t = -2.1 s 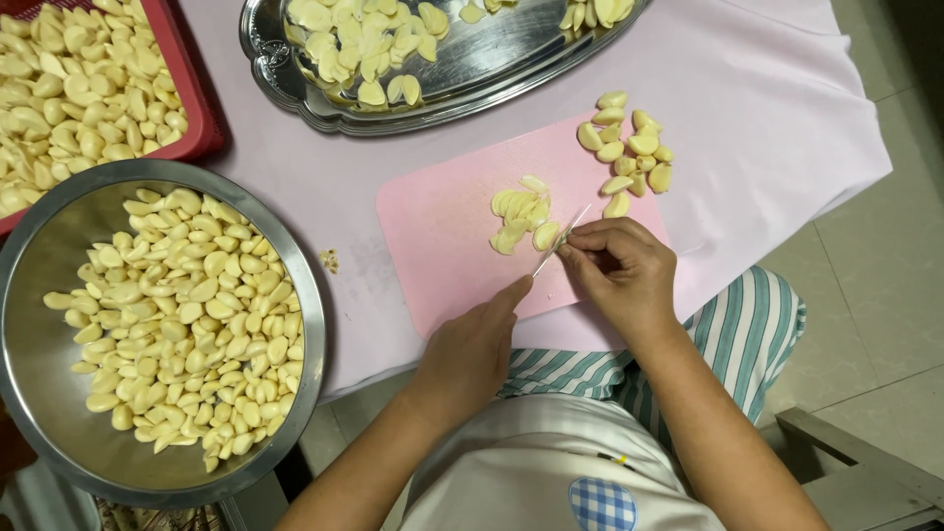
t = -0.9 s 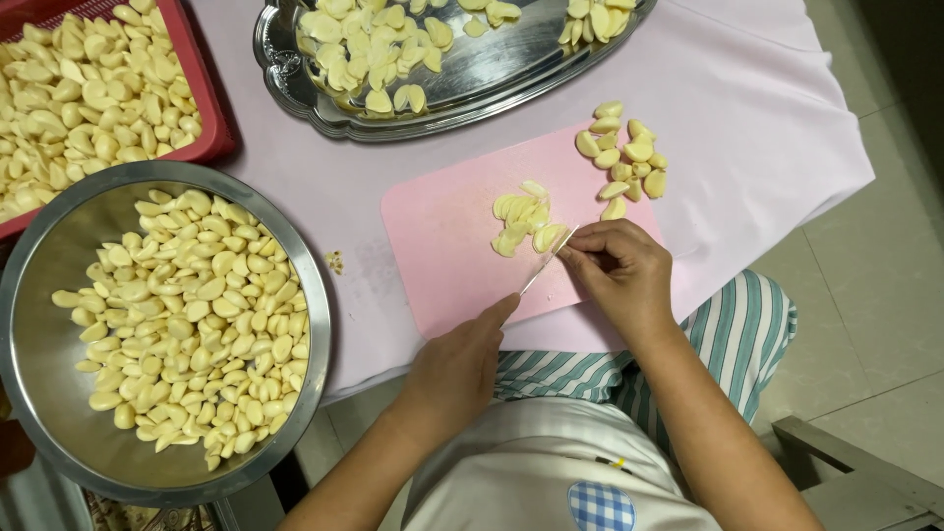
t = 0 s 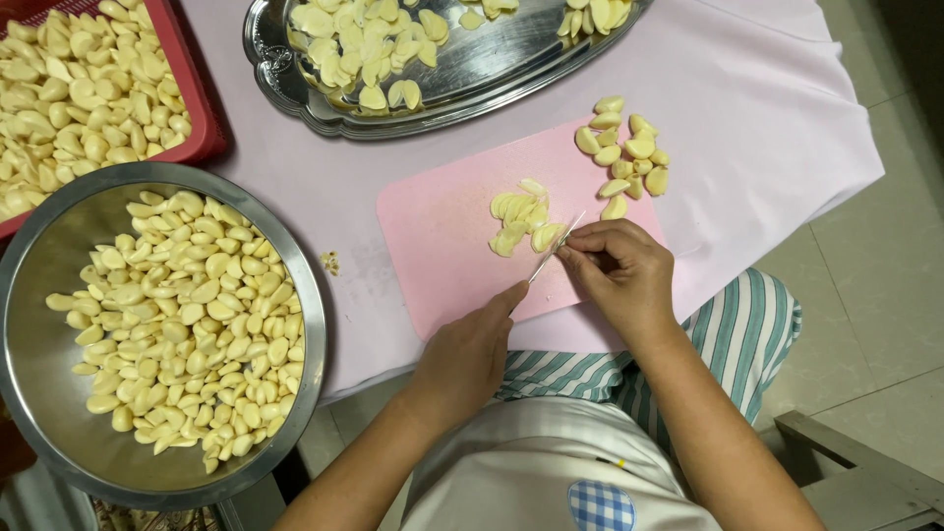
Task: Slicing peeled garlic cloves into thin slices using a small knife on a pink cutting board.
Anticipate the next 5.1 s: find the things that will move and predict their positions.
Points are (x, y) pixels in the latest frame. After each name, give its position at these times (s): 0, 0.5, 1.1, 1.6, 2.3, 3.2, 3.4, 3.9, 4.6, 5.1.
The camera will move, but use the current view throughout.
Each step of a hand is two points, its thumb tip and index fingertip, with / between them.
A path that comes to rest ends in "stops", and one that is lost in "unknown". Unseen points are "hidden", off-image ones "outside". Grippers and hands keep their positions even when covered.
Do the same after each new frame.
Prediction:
small knife: (549, 254) (562, 240) (540, 265) (542, 262) (547, 253) (527, 265) (522, 263) (520, 267) (523, 268) (528, 259)
peeled garlic clove: (561, 242) (561, 243) (560, 244) (560, 243) (560, 241) (551, 247) (558, 251) outside hidden hidden
peeled garlic clove: (587, 139) (587, 139) (587, 139) (587, 139) (587, 139) (587, 139) (587, 139) (587, 139) (582, 140) (587, 223)
left hand: (504, 330)/(519, 288) (515, 316)/(532, 274) (495, 341)/(510, 299) (496, 337)/(512, 295) (507, 319)/(522, 281) (485, 324)/(503, 286) (483, 316)/(500, 284) (483, 318)/(509, 290) (487, 323)/(511, 290) (495, 322)/(515, 280)
right hand: (561, 248)/(569, 242) (559, 248)/(567, 242) (560, 250)/(568, 246) (561, 248)/(567, 244) (558, 249)/(566, 246) (550, 258)/(554, 247) (548, 255)/(555, 246) outside (578, 148)/(567, 134) (598, 234)/(597, 202)

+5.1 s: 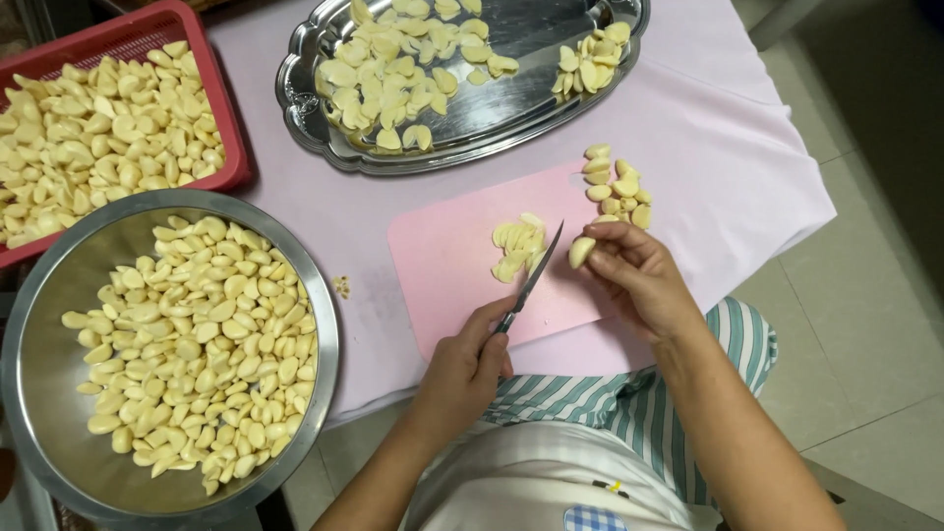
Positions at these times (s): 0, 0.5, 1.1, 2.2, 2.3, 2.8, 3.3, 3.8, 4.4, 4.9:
peeled garlic clove: (581, 251) (555, 278) stops
left hand: (499, 339)/(517, 301) (499, 339)/(510, 303) (508, 359)/(516, 321) (506, 361)/(515, 327) (506, 357)/(516, 324) (512, 345)/(519, 311) (505, 363)/(516, 326) (516, 350)/(523, 311) (506, 354)/(513, 315) (506, 364)/(515, 324)
right hand: (591, 261)/(589, 232) (549, 288)/(556, 269) (557, 281)/(563, 267) stops

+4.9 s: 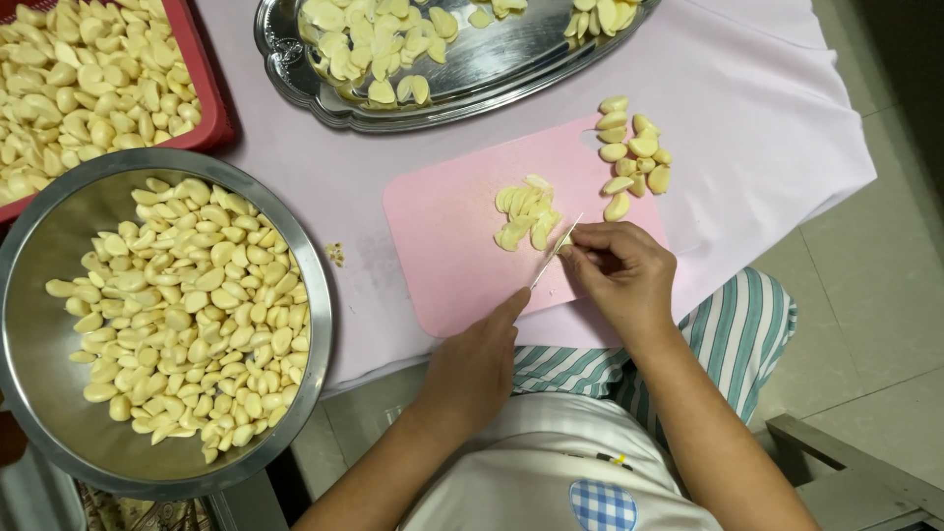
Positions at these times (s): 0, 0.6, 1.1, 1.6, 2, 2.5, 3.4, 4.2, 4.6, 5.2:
small knife: (549, 258) (551, 256) (559, 242) (552, 256) (551, 256) (556, 248) (553, 254) (555, 251) (563, 239) (545, 261)
left hand: (508, 337)/(518, 295) (516, 332)/(524, 290) (522, 316)/(533, 277) (513, 332)/(522, 289) (514, 333)/(523, 291) (520, 323)/(530, 281) (513, 331)/(522, 288) (518, 324)/(527, 283) (524, 308)/(536, 271) (508, 328)/(520, 284)

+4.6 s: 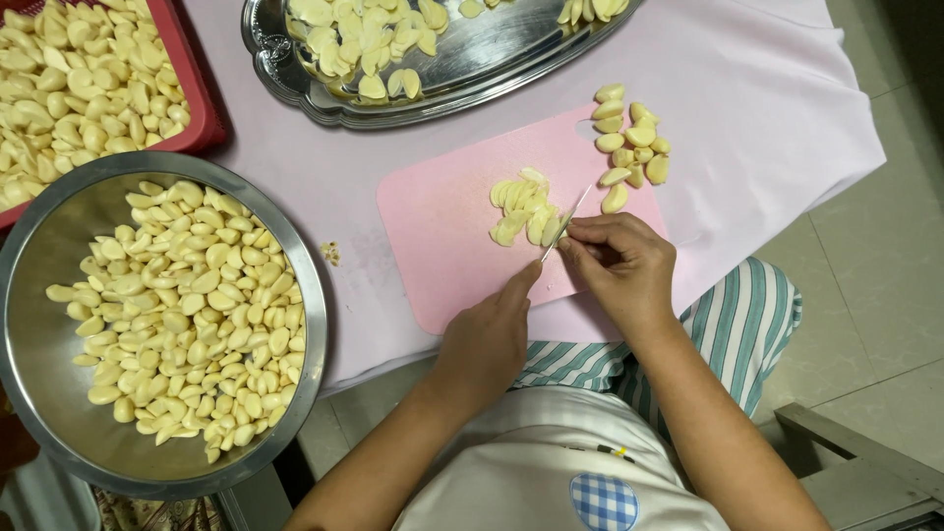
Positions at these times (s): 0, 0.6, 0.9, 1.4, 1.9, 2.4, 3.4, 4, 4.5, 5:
small knife: (559, 233) (541, 256) (544, 260) (549, 250) (559, 235) (537, 261) (545, 259) (545, 257) (555, 243) (561, 232)
left hand: (521, 304)/(533, 266) (504, 325)/(516, 280) (505, 339)/(514, 294) (515, 329)/(522, 286) (524, 307)/(533, 267) (500, 329)/(513, 286) (505, 341)/(515, 293) (513, 331)/(521, 290) (523, 316)/(531, 276) (530, 301)/(540, 262)

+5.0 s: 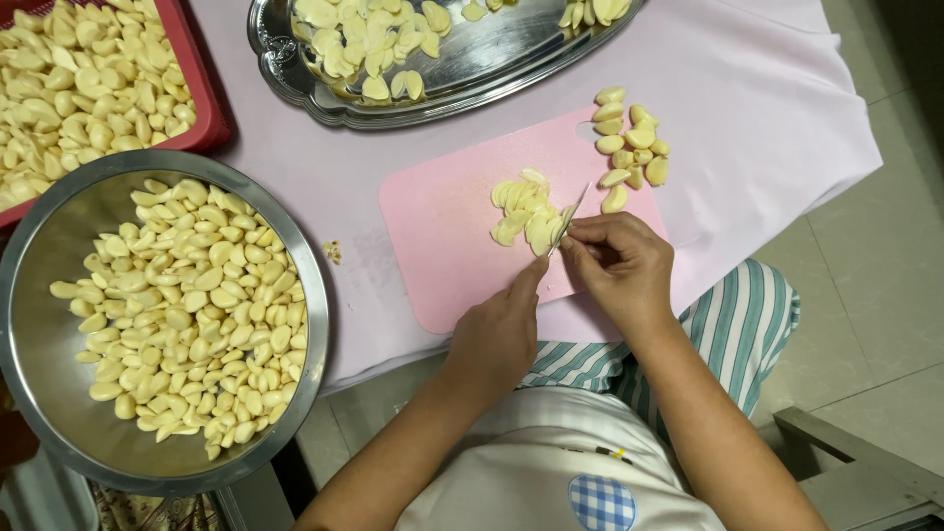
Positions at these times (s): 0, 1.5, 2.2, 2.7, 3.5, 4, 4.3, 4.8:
small knife: (561, 232) (550, 252) (563, 231) (534, 251) (522, 282) (527, 275) (532, 282) (526, 265)
peeled garlic clove: (563, 235) (565, 233) (566, 232) (559, 241) outside hidden hidden hidden
peeled garlic clove: (608, 112) (608, 112) (608, 112) (608, 112) (608, 112) (608, 112) (603, 116) (616, 168)
left hand: (530, 300)/(539, 261) (517, 325)/(526, 283) (530, 300)/(540, 262) (496, 311)/(508, 275) (486, 325)/(514, 301) (492, 324)/(518, 294) (497, 332)/(526, 301) (495, 325)/(514, 287)
right hand: (565, 238)/(571, 232) (566, 236)/(573, 230) (565, 236)/(574, 228) (555, 248)/(569, 227) outside (594, 112)/(622, 105) (603, 110)/(618, 110) (635, 166)/(622, 150)

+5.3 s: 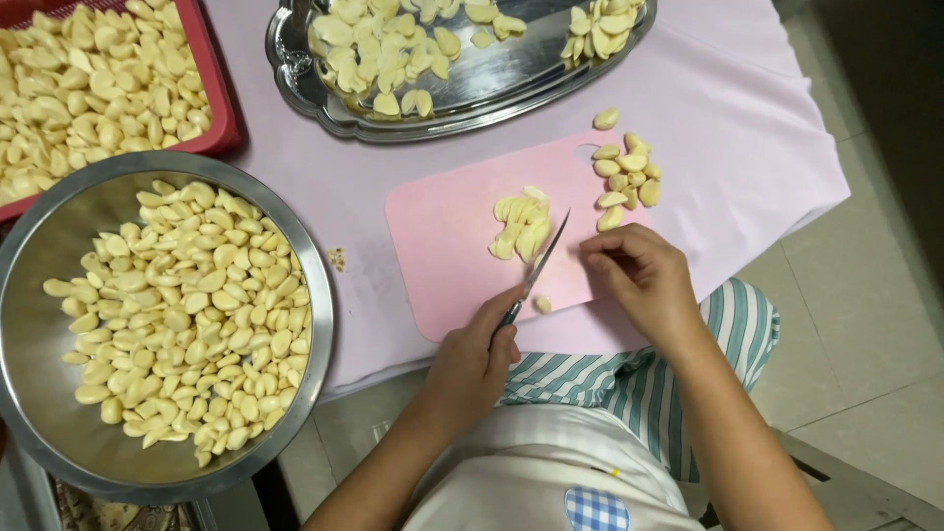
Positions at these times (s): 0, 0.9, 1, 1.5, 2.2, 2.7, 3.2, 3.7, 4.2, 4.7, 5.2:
small knife: (534, 273) (561, 255) (581, 251) (581, 251) (531, 266) (559, 285) (553, 281) (559, 279) (561, 282) (563, 278) (565, 266)
peeled garlic clove: (541, 304) (541, 304) (541, 304) (541, 304) (617, 246) (589, 255) (553, 239) (548, 237) (552, 236) (563, 232) (566, 229)
left hand: (504, 328)/(518, 288) (500, 278)/(513, 269) (510, 300)/(526, 291) (496, 330)/(514, 315) (487, 320)/(499, 293) (518, 330)/(531, 301) (518, 337)/(526, 307) (515, 355)/(527, 319) (510, 366)/(529, 319) (515, 358)/(530, 313) (522, 340)/(535, 300)
right hand: (586, 258)/(582, 246) (640, 296)/(636, 292) (671, 292)/(669, 290) (699, 229)/(691, 217) (603, 256)/(611, 232) (595, 276)/(591, 268) (577, 269)/(587, 254) stops

